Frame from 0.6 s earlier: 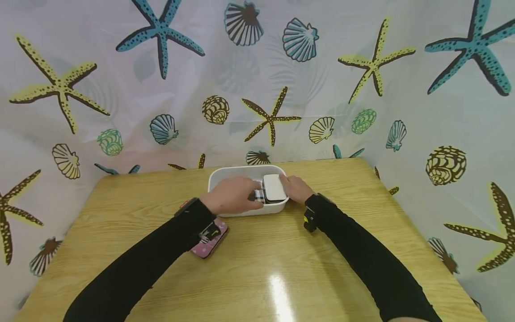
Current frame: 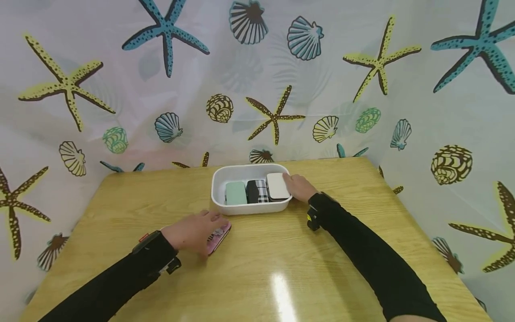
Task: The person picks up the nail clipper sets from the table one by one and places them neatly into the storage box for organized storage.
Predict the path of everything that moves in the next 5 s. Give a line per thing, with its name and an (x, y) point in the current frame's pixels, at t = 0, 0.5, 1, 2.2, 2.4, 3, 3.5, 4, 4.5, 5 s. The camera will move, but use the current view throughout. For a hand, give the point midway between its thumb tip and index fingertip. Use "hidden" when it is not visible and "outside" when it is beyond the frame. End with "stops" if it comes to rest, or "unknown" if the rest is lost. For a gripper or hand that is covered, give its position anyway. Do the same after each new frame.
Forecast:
pink cartoon nail clipper case: (216, 238) (217, 237) (225, 235) (261, 189) (260, 190) (259, 191) (255, 192) stops
left hand: (223, 236) (223, 235) (234, 231) (264, 189) (264, 189) (265, 187) (277, 185) (275, 183) (239, 182) (194, 223)

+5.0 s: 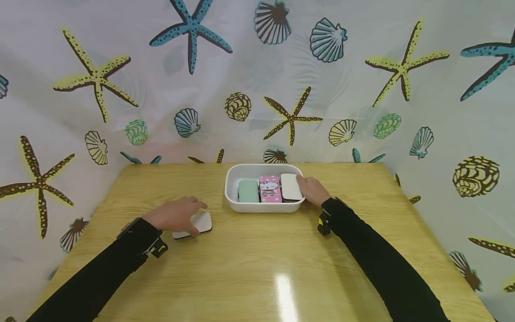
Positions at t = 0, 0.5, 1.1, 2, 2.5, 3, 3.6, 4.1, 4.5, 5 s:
white nail clipper case: (196, 225) (199, 226) (203, 230) (241, 186) (250, 188) stops
left hand: (208, 218) (209, 220) (213, 228) (249, 183) (256, 186) (256, 187) (255, 187) (249, 188) stops

